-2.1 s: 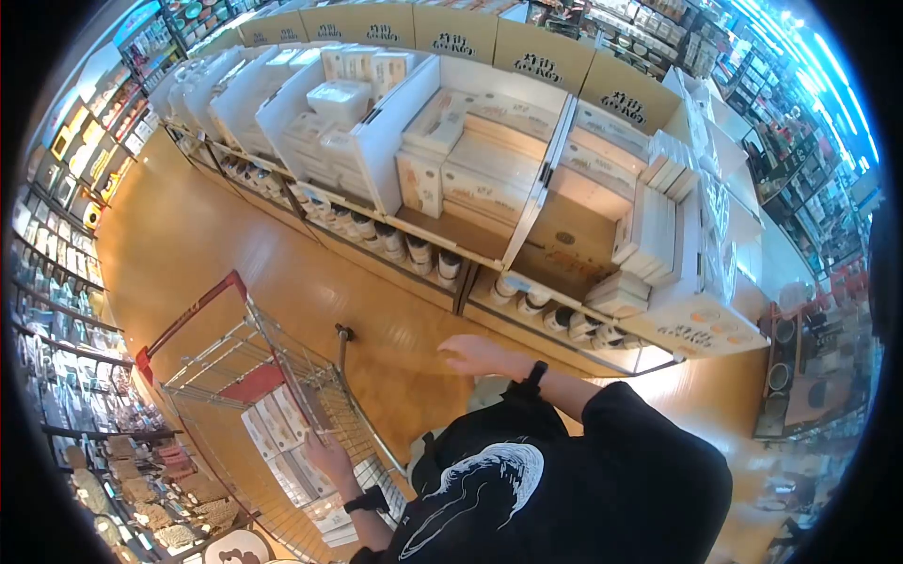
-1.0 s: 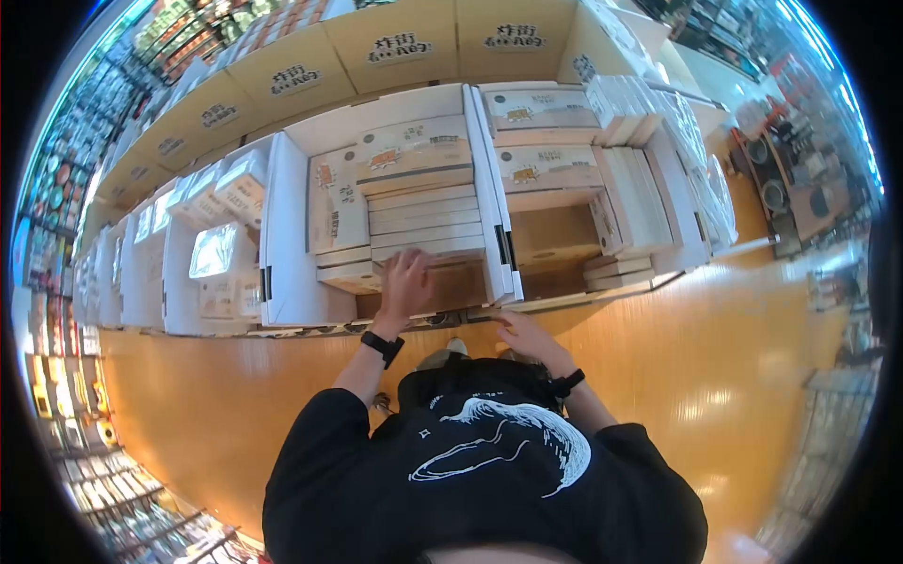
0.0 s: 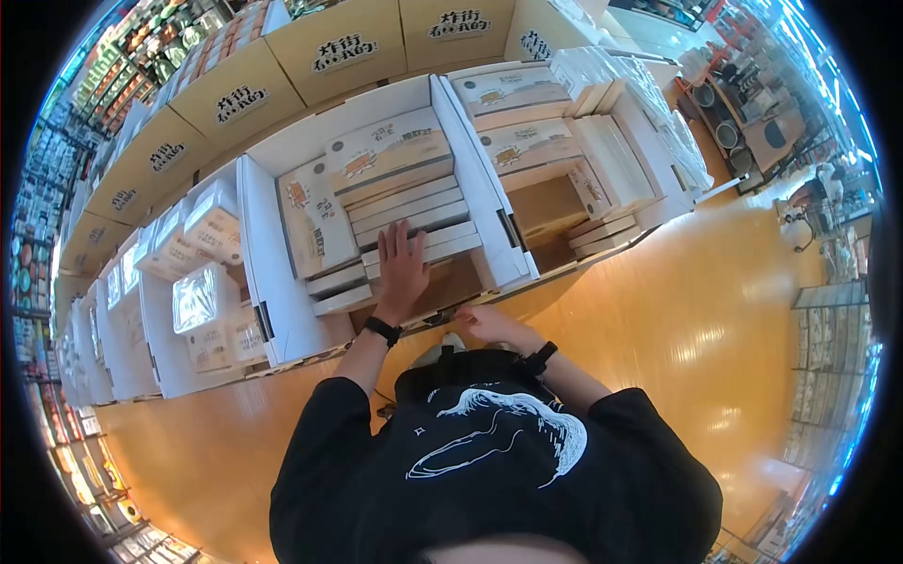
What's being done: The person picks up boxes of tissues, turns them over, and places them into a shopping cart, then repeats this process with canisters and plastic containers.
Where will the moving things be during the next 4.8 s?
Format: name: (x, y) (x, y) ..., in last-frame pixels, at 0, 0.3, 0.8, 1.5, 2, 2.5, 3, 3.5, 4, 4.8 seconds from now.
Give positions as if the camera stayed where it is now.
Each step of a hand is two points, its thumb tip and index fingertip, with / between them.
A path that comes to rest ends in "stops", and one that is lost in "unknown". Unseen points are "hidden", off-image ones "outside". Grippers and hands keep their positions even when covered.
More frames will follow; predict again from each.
stack of three white and tan tissue boxes: (420, 244) (420, 242) (414, 236) (422, 222) (408, 215) (408, 320) (464, 432) (502, 537) (491, 521) (479, 468)
left hand: (424, 262)/(421, 234) (426, 262)/(421, 228) (427, 258)/(420, 216) (423, 249)/(417, 208) (407, 250)/(393, 195) (447, 393)/(363, 373) (519, 489)/(471, 510) outside (518, 556)/outside (527, 541)/(527, 540)
right hand: (462, 327)/(457, 316) (466, 327)/(459, 317) (469, 328)/(465, 319) (483, 325)/(482, 324) (475, 327)/(469, 319) (484, 351)/(472, 347) (450, 423)/(424, 425) outside (496, 559)/outside (466, 501)/(464, 510)

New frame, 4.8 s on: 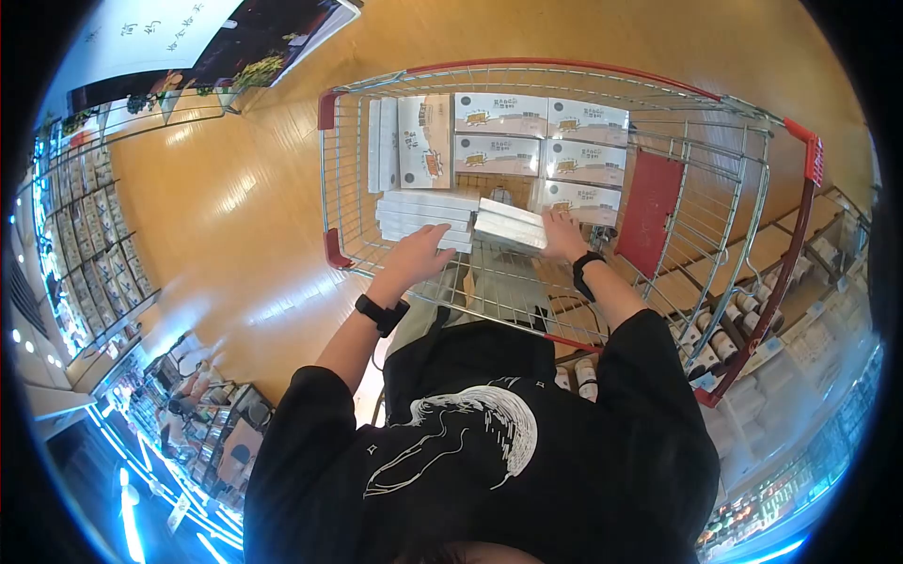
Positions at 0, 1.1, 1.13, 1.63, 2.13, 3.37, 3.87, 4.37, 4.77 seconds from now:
stack of three white and tan tissue boxes: (511, 226) (508, 240) (508, 241) (514, 237) (504, 243) (514, 248) stops
left hand: (451, 252)/(446, 227) (469, 260)/(463, 238) (471, 260)/(465, 238) (460, 267)/(451, 247) (405, 260)/(400, 244) unknown
right hand: (544, 253)/(544, 218) (537, 233)/(543, 235) (538, 232)/(543, 235) (519, 232)/(531, 232) (497, 301)/(510, 277) unknown

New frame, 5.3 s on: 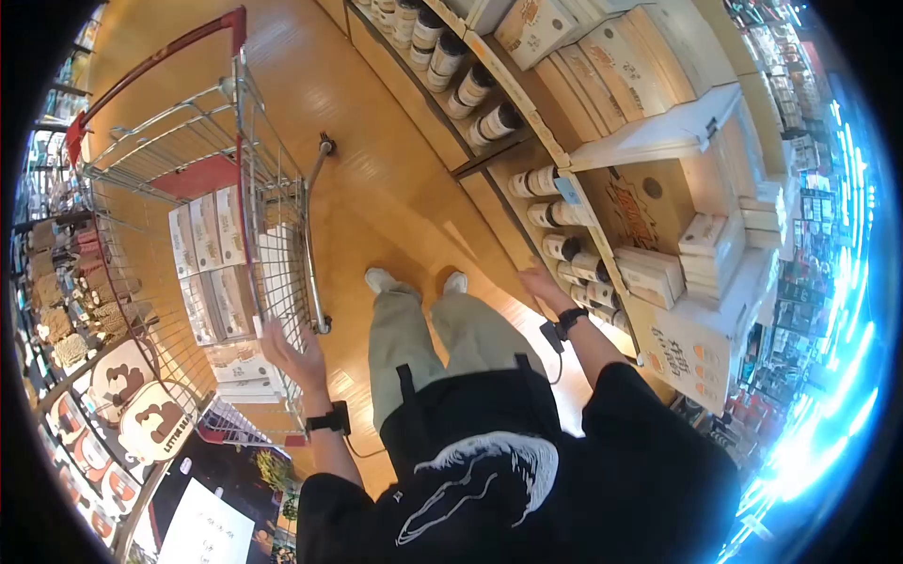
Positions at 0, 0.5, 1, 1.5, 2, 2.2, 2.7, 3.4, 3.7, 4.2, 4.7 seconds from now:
white and tan canister with black lid: (543, 180) (543, 180) (543, 180) (543, 180) (543, 180) (551, 185) (542, 186) (514, 247) (509, 254) (507, 250) (471, 230)
left hand: (297, 324)/(278, 320) (500, 239)/(493, 241) (496, 241)/(492, 239) (496, 207)/(502, 198) (523, 206)/(531, 184) (540, 203)/(547, 170) (537, 206)/(537, 175) (500, 246)/(511, 224) (495, 256)/(506, 230) (495, 258)/(505, 233) (473, 241)/(475, 217)
right hand: (518, 277)/(525, 257) (544, 271)/(551, 257) (523, 299)/(525, 290) (546, 270)/(550, 258) (546, 280)/(560, 269) (545, 275)/(560, 266) (541, 253)/(556, 245) (516, 270)/(517, 246) (518, 279)/(510, 249) (510, 273)/(514, 248) (563, 222)/(589, 231)

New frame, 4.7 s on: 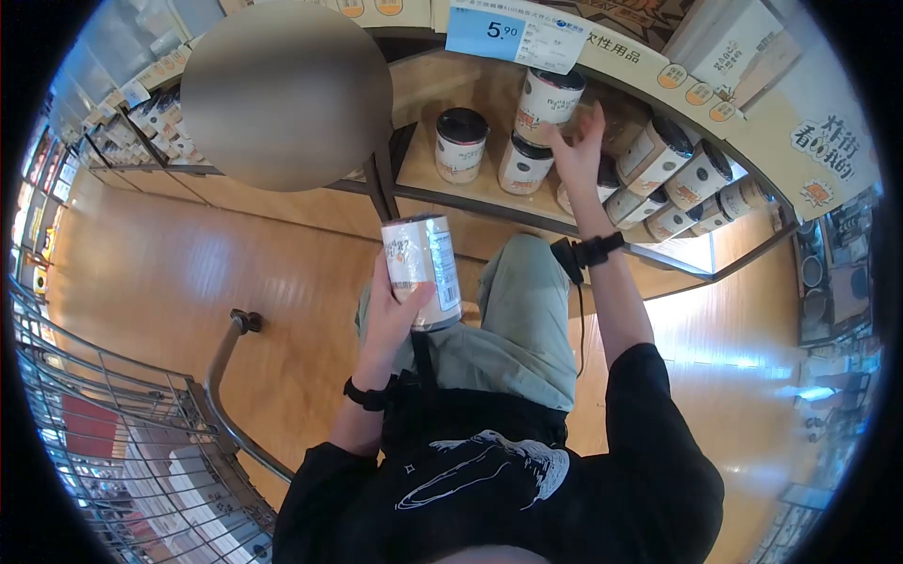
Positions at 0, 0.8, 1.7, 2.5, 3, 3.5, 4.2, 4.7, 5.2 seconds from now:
white and tan canister with black lid: (422, 272) (412, 276) (365, 300) (334, 310) (256, 348) hidden hidden hidden hidden
white and tan canister with black lid: (547, 106) (506, 237) (446, 275) (402, 284) (329, 310) hidden hidden hidden hidden
white and tan canister with black lid: (460, 145) (460, 145) (460, 145) (459, 145) (446, 181) (618, 226) hidden outside (207, 560)
left hand: (432, 286)/(405, 246) (371, 300)/(408, 254) (319, 305)/(375, 251) (310, 326)/(353, 272) (204, 371)/(231, 267) unknown
right hand: (545, 125)/(591, 107) (509, 247)/(518, 199) (461, 267)/(469, 212) (452, 171)/(468, 119) (449, 195)/(429, 146) (640, 237)/(639, 159) unknown

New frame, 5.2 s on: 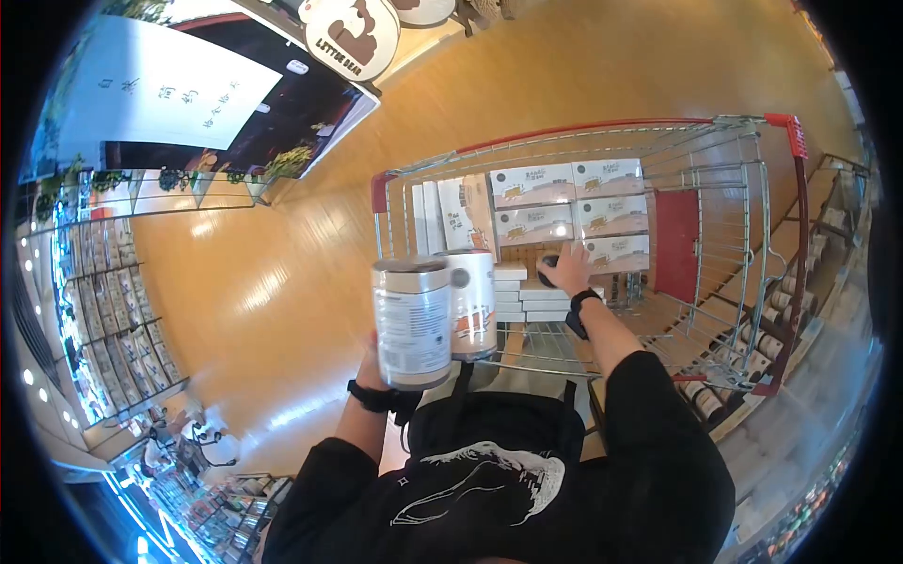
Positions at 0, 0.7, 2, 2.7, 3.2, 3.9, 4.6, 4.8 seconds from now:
white and tan canister with black lid: (413, 321) (448, 248) (446, 258) (454, 257) (471, 265) (470, 263) stops
white and tan canister with black lid: (471, 305) (541, 238) (539, 259) (539, 258) (540, 261) (558, 241) (572, 246) (570, 252)
left hand: (361, 329)/(411, 308) (427, 251)/(453, 247) (425, 265)/(448, 257) (433, 263)/(455, 255) (449, 267)/(469, 260) unknown
right hand: (544, 266)/(563, 239) (544, 244)/(563, 220) (530, 271)/(551, 244) (525, 269)/(553, 252) (528, 274)/(546, 253) (559, 239)/(584, 236) (567, 258)/(594, 254) (573, 255)/(589, 264)

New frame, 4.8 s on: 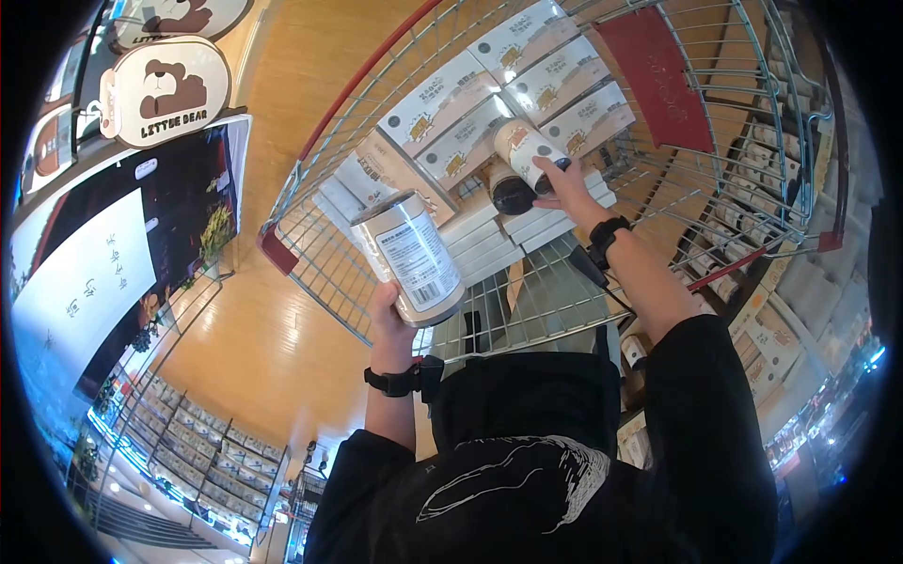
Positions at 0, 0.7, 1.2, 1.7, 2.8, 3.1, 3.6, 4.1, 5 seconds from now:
white and tan canister with black lid: (408, 259) (398, 257) (405, 249) (395, 256) (402, 243) (403, 244) (400, 244) (394, 244) (414, 230)
white and tan canister with black lid: (531, 155) (572, 175) (563, 174) (575, 108) (562, 112) (552, 138) (522, 157) stops
left hand: (382, 291)/(404, 251) (373, 292)/(397, 252) (379, 281)/(403, 241) (371, 287)/(395, 249) (380, 273)/(401, 235) (379, 273)/(401, 238) (379, 272)/(397, 236) (376, 273)/(392, 236) (393, 254)/(407, 223)
right hand: (536, 160)/(561, 154) (579, 201)/(592, 153) (570, 195)/(584, 152) (553, 137)/(556, 95) (553, 121)/(557, 78) (565, 155)/(573, 114) (534, 182)/(537, 145) (517, 167)/(533, 141) (526, 176)/(521, 147)

